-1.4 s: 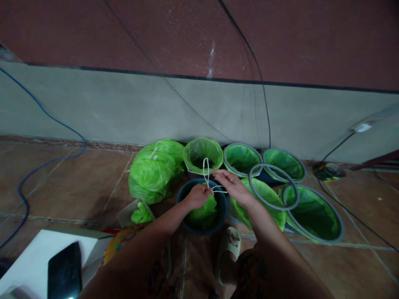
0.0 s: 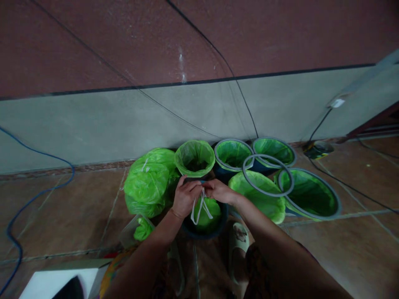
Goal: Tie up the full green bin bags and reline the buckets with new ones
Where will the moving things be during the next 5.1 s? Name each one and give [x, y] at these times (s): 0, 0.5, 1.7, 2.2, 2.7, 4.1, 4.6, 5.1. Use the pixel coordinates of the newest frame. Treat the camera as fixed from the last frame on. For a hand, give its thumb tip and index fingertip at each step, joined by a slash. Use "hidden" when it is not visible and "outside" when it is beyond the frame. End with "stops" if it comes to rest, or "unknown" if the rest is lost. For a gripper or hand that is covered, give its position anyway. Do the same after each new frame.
left hand: [201, 190]/[203, 192] [195, 187]/[194, 192] [206, 187]/[204, 190] [201, 189]/[198, 188] [199, 190]/[205, 185] [195, 191]/[198, 194] [199, 204]/[199, 204] unknown
right hand: [206, 194]/[200, 196] [214, 185]/[212, 187] [205, 174]/[200, 186] [206, 194]/[203, 193] [206, 187]/[201, 190] [213, 189]/[212, 192] [209, 204]/[202, 199] [202, 184]/[204, 174]

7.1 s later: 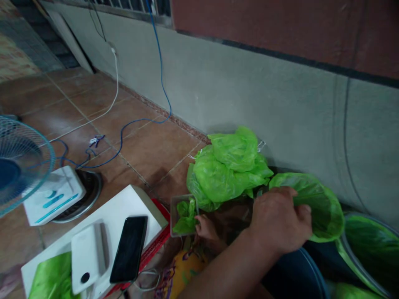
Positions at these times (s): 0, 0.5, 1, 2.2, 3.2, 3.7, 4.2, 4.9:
empty green bin bag: [185, 218] [186, 217] [255, 233] [324, 278] outside outside [328, 272] [305, 271]
left hand: [309, 207]/[298, 193] [291, 224]/[282, 214] [277, 241]/[260, 198] outside unknown

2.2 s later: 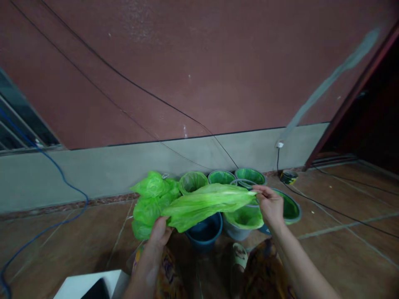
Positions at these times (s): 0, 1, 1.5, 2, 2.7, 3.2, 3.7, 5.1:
empty green bin bag: [206, 204] [222, 238] [219, 226] [203, 204] [203, 211] [211, 191] [216, 197] [167, 285]
left hand: [174, 212]/[174, 206] [203, 225]/[207, 204] [197, 207]/[202, 207] [158, 200]/[160, 194] [154, 208]/[157, 206] [149, 202]/[150, 192] [160, 196]/[161, 186] [147, 262]/[146, 256]
right hand: [256, 193]/[253, 188] [221, 217]/[216, 218] [232, 209]/[226, 210] [250, 215]/[246, 211] [249, 221]/[241, 207] [281, 198]/[277, 185] [279, 216]/[274, 203] [173, 282]/[171, 270]

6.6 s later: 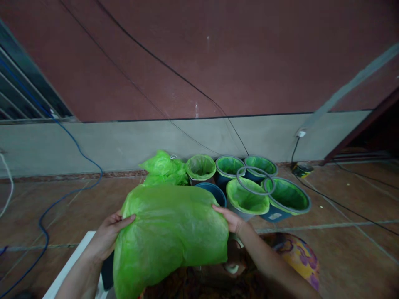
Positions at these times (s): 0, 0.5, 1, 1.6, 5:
empty green bin bag: [171, 231] [177, 216] [187, 200] [190, 194] [206, 204]
left hand: [138, 219]/[137, 215] [141, 209]/[138, 194] [147, 197]/[145, 178] [139, 187]/[138, 184] [200, 196]/[200, 197]
right hand: [212, 204]/[206, 211] [234, 188]/[233, 177] [239, 190]/[236, 177] [246, 176]/[241, 176] [218, 210]/[213, 207]

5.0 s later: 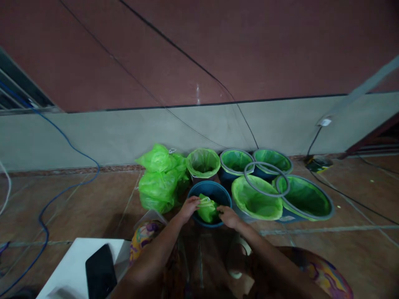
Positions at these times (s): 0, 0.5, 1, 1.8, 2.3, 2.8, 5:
empty green bin bag: [208, 209] [211, 208] [217, 202] [211, 203] [212, 208] [212, 211] [208, 205]
left hand: [201, 201]/[201, 201] [209, 208]/[210, 199] [196, 202]/[198, 199] [207, 203]/[207, 192] [206, 207]/[208, 209] unknown
right hand: [221, 216]/[216, 211] [215, 206]/[214, 202] [240, 204]/[238, 201] [215, 196]/[215, 195] unknown

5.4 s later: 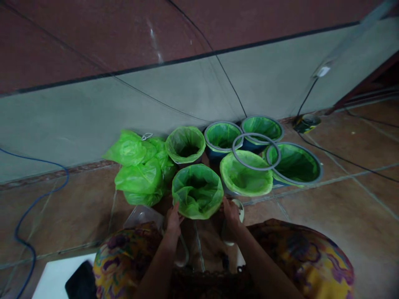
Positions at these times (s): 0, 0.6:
left hand: [178, 203]/[180, 204] [182, 214]/[180, 210]

